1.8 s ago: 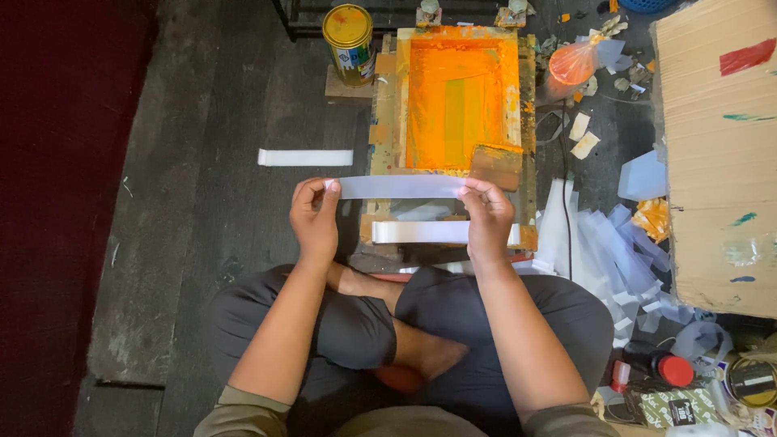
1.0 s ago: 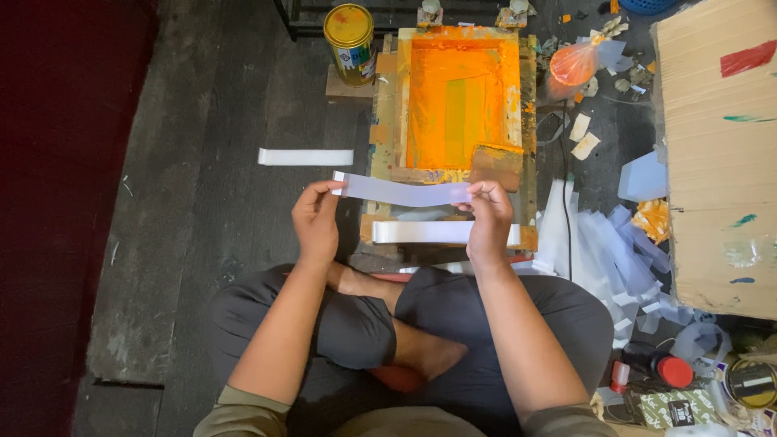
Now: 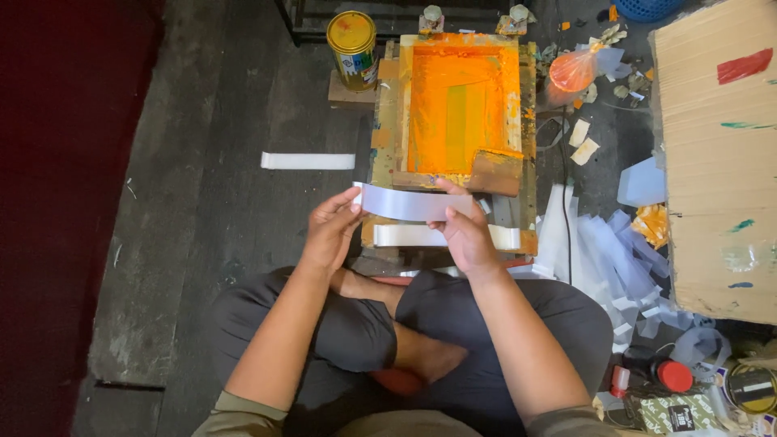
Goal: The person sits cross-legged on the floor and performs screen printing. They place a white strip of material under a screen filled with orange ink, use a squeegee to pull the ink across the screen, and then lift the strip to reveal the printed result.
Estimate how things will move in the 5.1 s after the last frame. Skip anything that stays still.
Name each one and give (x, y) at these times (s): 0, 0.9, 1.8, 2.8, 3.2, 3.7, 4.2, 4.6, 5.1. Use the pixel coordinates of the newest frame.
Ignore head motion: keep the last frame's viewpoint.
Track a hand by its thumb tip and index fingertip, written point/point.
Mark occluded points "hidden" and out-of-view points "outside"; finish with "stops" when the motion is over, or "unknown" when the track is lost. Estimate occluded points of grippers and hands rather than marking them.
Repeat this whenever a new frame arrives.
translucent white plastic strip: (413, 205) (443, 213) (452, 222) (400, 206) (386, 200) (384, 197) (372, 204) (356, 212) (365, 224)
left hand: (358, 210)/(355, 191) (369, 229)/(379, 204) (385, 235)/(397, 220) (338, 192)/(333, 196) (322, 188)/(317, 194) (325, 189)/(313, 188) (325, 203)/(356, 177) (372, 215)/(378, 198) (398, 246)/(395, 235)
right hand: (448, 208)/(442, 179) (427, 219)/(421, 194) (416, 225)/(411, 204) (428, 213)/(428, 193) (440, 206)/(434, 188) (446, 203)/(442, 190) (436, 210)/(431, 196) (414, 230)/(408, 210) (401, 246)/(395, 220)

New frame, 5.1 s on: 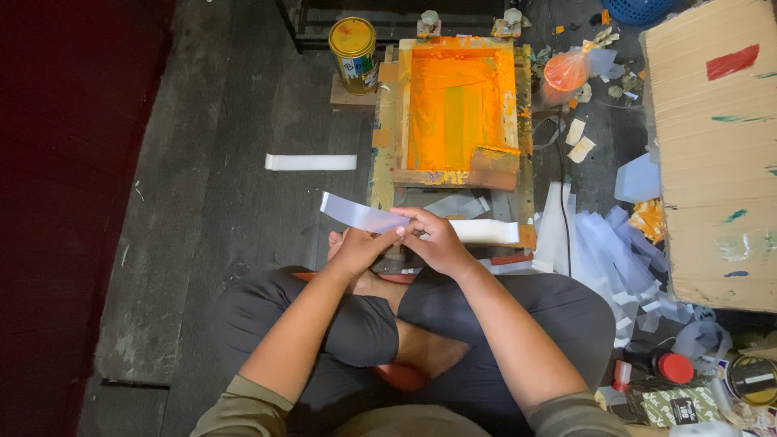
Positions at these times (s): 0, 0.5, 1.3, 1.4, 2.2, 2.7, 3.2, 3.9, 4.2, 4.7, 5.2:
translucent white plastic strip: (363, 216) (361, 214) (370, 200) (373, 198) (379, 197) (380, 199) (384, 198) (419, 195) (433, 199) (444, 211) (438, 227)
left hand: (396, 237)/(393, 229) (393, 223)/(389, 214) (343, 191)/(352, 187) (336, 189)/(346, 184) (328, 185)/(332, 178) (330, 185)/(336, 179) (331, 186)/(336, 182) (368, 207)/(363, 196) (383, 225)/(382, 208) (407, 257)/(415, 232) (429, 279)/(436, 259)
right hand: (398, 235)/(391, 211) (404, 233)/(396, 208) (429, 214)/(422, 191) (433, 213)/(425, 191) (430, 213)/(431, 185) (420, 216)/(422, 214) (424, 214)/(428, 213) (458, 190)/(462, 186) (472, 184)/(476, 184) (474, 180)/(476, 178) (451, 187)/(453, 180)

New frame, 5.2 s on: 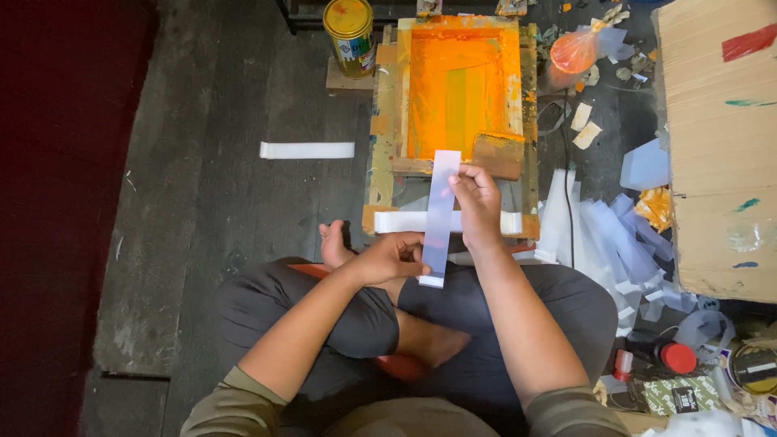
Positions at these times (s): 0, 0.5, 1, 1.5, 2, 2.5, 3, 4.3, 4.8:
translucent white plastic strip: (439, 218) (427, 223) (421, 226) (411, 234) (422, 238) (449, 178) (453, 154) hidden hidden
wooden printing screen with orange ink: (460, 93) (460, 93) (460, 93) (451, 111) (461, 101) (479, 64) (476, 68) (459, 99) (451, 109)
wooden squeegee: (498, 154) (498, 154) (498, 154) (488, 164) (503, 157) (533, 89) (530, 94) (499, 145) (491, 154)
left hand: (430, 271)/(437, 251) (420, 262)/(427, 242) (416, 263)/(422, 238) (403, 264)/(412, 235) (417, 266)/(426, 244) (445, 203)/(451, 186) (445, 187)/(432, 160) (417, 201)/(408, 167) (416, 199)/(401, 171)
right hand: (452, 177)/(455, 169) (467, 175)/(474, 150) (465, 192)/(474, 159) (470, 185)/(467, 153) (472, 165)/(479, 159) (489, 110)/(504, 83) (481, 117)/(497, 89) (469, 174)/(468, 132) (464, 187)/(469, 134)

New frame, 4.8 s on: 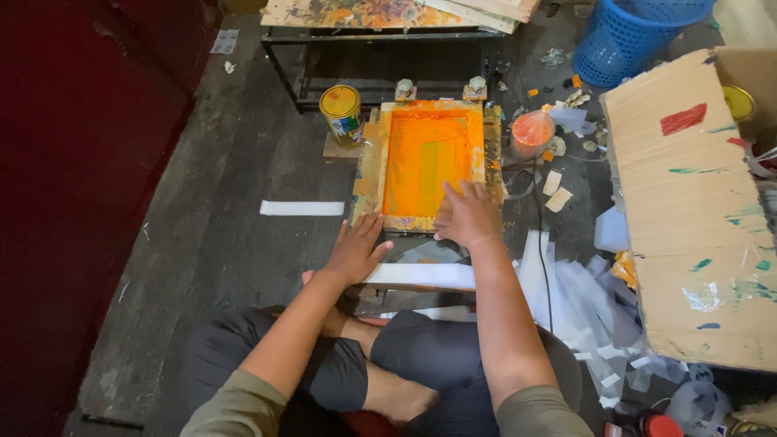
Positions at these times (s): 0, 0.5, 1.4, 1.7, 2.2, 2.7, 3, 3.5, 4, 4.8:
wooden squeegee: (461, 203) (464, 185) (437, 199) (433, 206) (435, 173) (433, 179) (429, 209) (433, 163) (430, 185) (434, 175)
left hand: (392, 241)/(381, 217) (401, 199)/(385, 176) (398, 204)/(386, 183) (397, 230)/(383, 209) (399, 207)/(385, 189) (398, 191)/(385, 171) (396, 224)/(384, 197) (395, 222)/(382, 195) (397, 196)/(384, 172) (399, 227)/(384, 197)
right hand: (441, 233)/(445, 186) (458, 198)/(455, 190) (434, 213)/(421, 190) (433, 213)/(428, 207) (433, 183)/(423, 171) (431, 192)/(418, 169) (435, 217)/(424, 214) (434, 176)/(422, 156) (430, 199)/(418, 173) (436, 185)/(426, 180)

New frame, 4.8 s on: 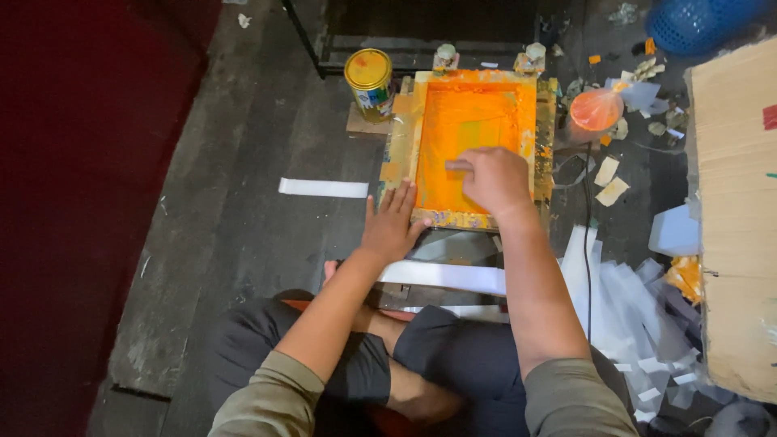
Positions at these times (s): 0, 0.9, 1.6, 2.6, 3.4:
wooden squeegee: (472, 165) (468, 211) (469, 162) (464, 193) (462, 179)
left hand: (428, 221)/(412, 184) (433, 234)/(414, 194) (439, 170)/(419, 136) (433, 239)/(411, 200) (433, 199)/(414, 166)
right hand: (474, 177)/(462, 170) (474, 223)/(457, 212) (465, 179)/(454, 147) (467, 199)/(454, 196) (464, 193)/(451, 175)

